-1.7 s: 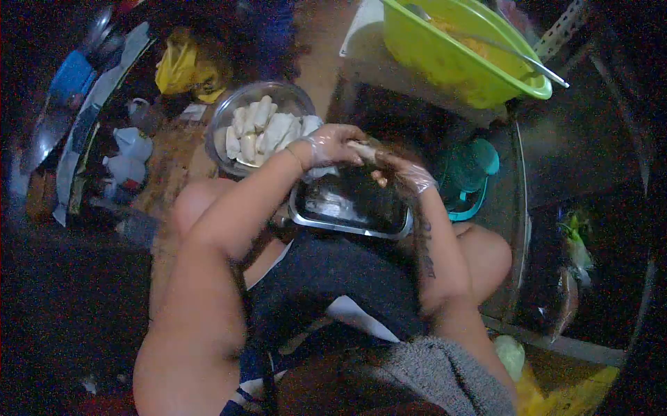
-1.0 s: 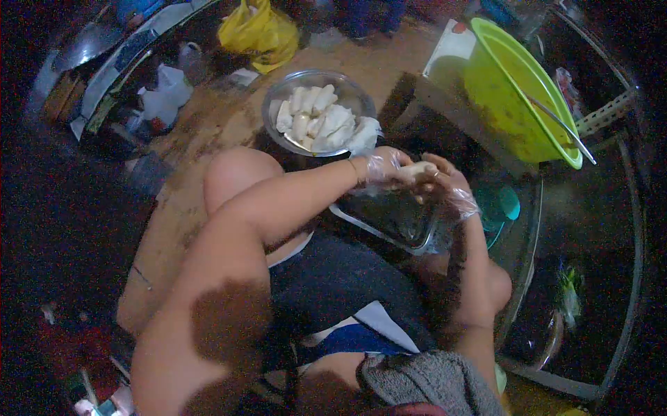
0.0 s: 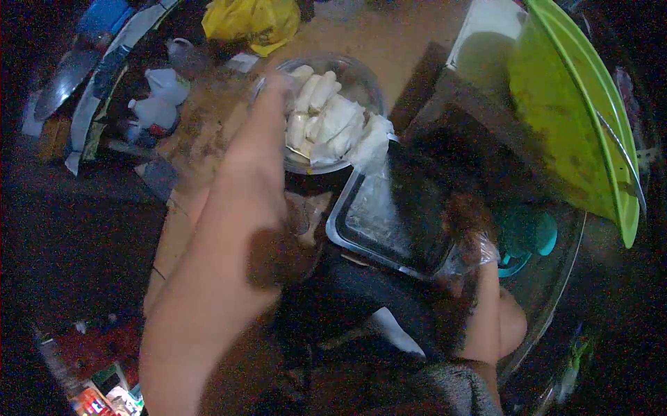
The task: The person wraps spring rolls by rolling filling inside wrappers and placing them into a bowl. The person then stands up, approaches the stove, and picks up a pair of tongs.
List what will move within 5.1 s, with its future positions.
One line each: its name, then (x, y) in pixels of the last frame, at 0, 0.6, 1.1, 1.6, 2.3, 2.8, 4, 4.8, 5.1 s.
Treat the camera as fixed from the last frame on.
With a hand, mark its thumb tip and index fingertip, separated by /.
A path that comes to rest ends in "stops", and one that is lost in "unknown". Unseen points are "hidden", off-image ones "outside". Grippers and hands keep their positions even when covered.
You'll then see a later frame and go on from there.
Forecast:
finished white spring roll: (297, 79) (231, 82) stops
thin white spring roll wrapper: (338, 130) (349, 143) (426, 204) (414, 195) (416, 151) (375, 185) (414, 174) (368, 212) (345, 228)
handful of orange vegetable filling: hidden hidden hidden hidden hidden hidden hidden (575, 23) (589, 45)
left hand: (298, 84)/(287, 78) (335, 121)/(330, 103) (399, 147)/(397, 138) (394, 174)/(386, 160) (394, 151)/(390, 136) (336, 175)/(334, 169) (388, 185)/(389, 163) (367, 201)/(363, 181) (347, 217)/(345, 191)
right hand: (458, 198)/(452, 204) (460, 201)/(456, 199) (442, 198)/(425, 185) (419, 186)/(422, 170) (420, 152)/(422, 138) (390, 212)/(389, 203) (549, 78)/(536, 75) (576, 11)/outside (586, 34)/(576, 27)

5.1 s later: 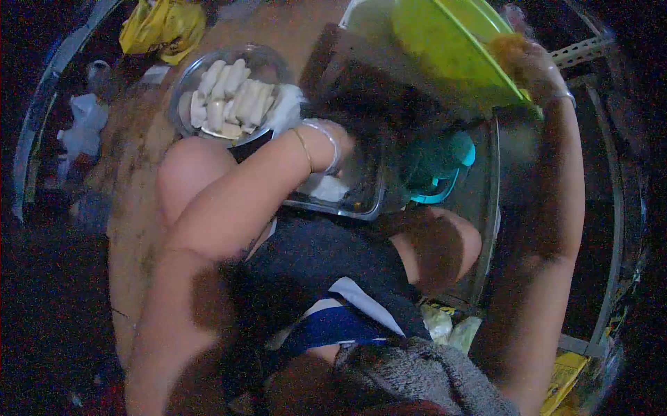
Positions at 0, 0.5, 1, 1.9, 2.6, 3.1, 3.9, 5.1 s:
thin white spring roll wrapper: (337, 179) (329, 186) (311, 178) (330, 178) (325, 171) stops
handful of orange vegetable filling: (508, 50) (546, 69) (336, 157) (337, 166) (332, 147) (332, 158) stops
left hand: (336, 172)/(332, 154) (321, 173)/(319, 156) (293, 174)/(294, 160) (320, 158)/(318, 156) (338, 124)/(331, 132) (320, 149)/(320, 142) (328, 165)/(330, 155) (324, 139)/(321, 135)
right hand: (505, 43)/(500, 39) (571, 97)/(551, 67) (329, 170)/(335, 159) (339, 154)/(343, 134) (337, 139)/(336, 129) (329, 152)/(329, 130) (325, 161)/(330, 140) (320, 168)/(327, 142)

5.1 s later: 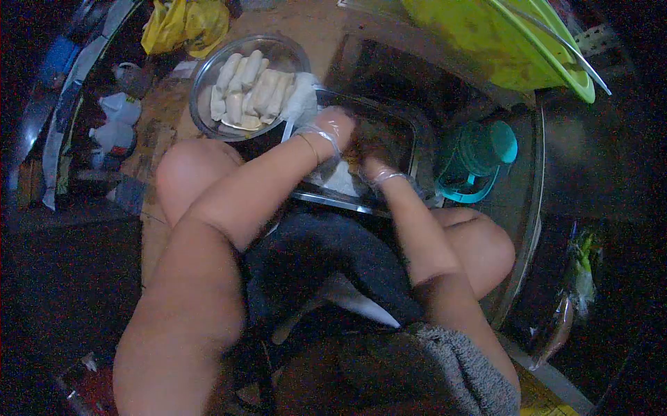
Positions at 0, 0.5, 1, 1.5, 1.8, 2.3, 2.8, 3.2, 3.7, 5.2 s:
left hand: (347, 137)/(344, 133) (336, 134)/(332, 133) (342, 146)/(338, 144) (342, 164)/(341, 159) (343, 163)/(342, 159) (343, 163)/(342, 160) (343, 166)/(346, 160) stops

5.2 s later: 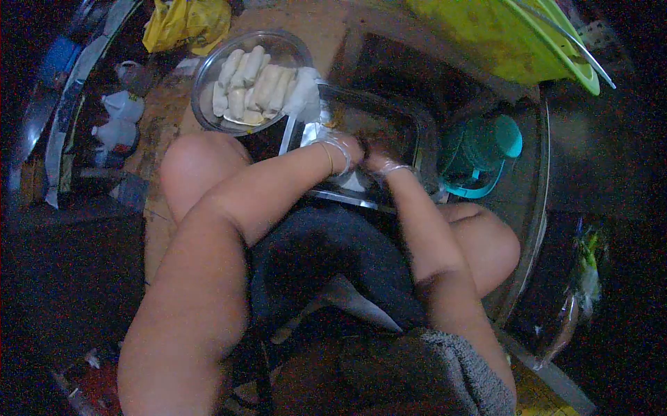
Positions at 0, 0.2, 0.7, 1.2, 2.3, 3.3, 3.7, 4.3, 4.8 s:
thin white spring roll wrapper: (357, 172) (357, 172) (359, 172) (359, 172) (361, 157) stops
left hand: (351, 162)/(348, 159) (352, 161)/(349, 158) (350, 161)/(349, 158) (352, 162)/(351, 159) (337, 141)/(334, 137) (328, 112)/(328, 104) (331, 122)/(328, 121) (337, 137)/(332, 130) (355, 139)/(352, 134)
right hand: (356, 153)/(360, 131) (356, 156)/(358, 136) (357, 153)/(361, 130) (362, 161)/(361, 133) (376, 137)/(382, 120) (376, 127)/(383, 118) (366, 132)/(371, 123) (370, 135)/(375, 124) (364, 133)/(372, 117)

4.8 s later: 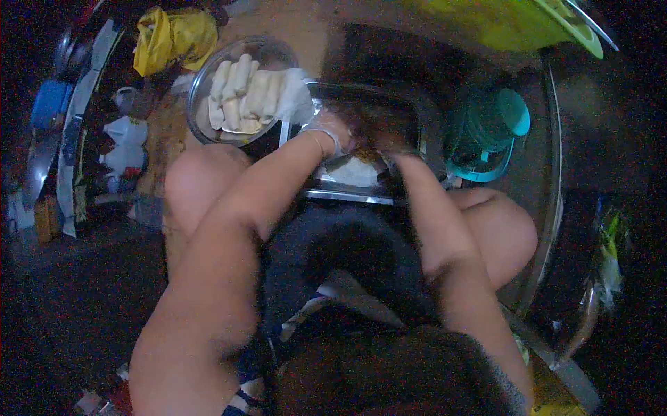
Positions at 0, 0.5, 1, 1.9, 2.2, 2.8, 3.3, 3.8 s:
thin white spring roll wrapper: (359, 160) (359, 160) (337, 158) (345, 131) (363, 127) (362, 123) stops
handful of orange vegetable filling: (365, 151) (363, 151) (348, 145) hidden hidden hidden hidden hidden
left hand: (354, 135)/(352, 130) (347, 160)/(336, 144) (320, 130)/(323, 125) (334, 132)/(335, 127) (339, 131)/(336, 124) (347, 136)/(347, 133) (346, 129)/(347, 128) (345, 132)/(343, 133)
right hand: (365, 126)/(371, 109) (363, 130)/(368, 112) (349, 170)/(357, 158) (350, 141)/(355, 125) (358, 126)/(365, 111) (365, 125)/(367, 107) (357, 138)/(357, 120) (353, 134)/(360, 110)

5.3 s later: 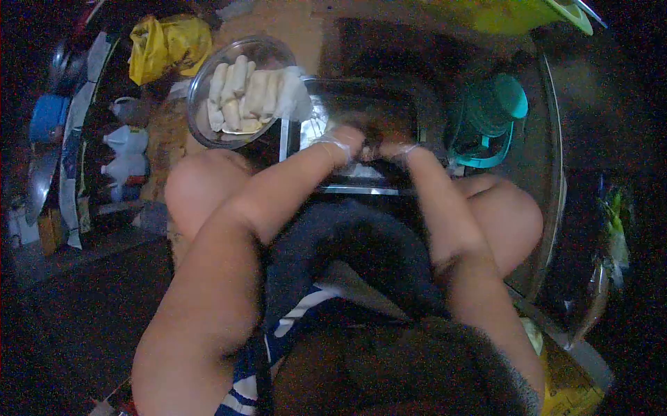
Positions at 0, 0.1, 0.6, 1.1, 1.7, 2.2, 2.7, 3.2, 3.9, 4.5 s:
thin white spring roll wrapper: (367, 142) (366, 143) (370, 137) (372, 132) (373, 126) (367, 129) (346, 125) (349, 118) (357, 116) (355, 118)
left hand: (357, 148)/(354, 145) (356, 144)/(355, 141) (355, 141)/(352, 139) (358, 136)/(352, 134) (357, 132)/(354, 133) (354, 133)/(353, 132) (320, 132)/(318, 123) (327, 132)/(320, 141) (344, 127)/(342, 124) (333, 121)/(330, 121)
right hand: (366, 147)/(366, 119) (361, 152)/(358, 121) (365, 148)/(362, 124) (368, 137)/(372, 116) (379, 131)/(384, 118) (380, 131)/(381, 122) (364, 137)/(359, 122) (369, 135)/(364, 123) (369, 129)/(364, 120) (371, 118)/(372, 102)

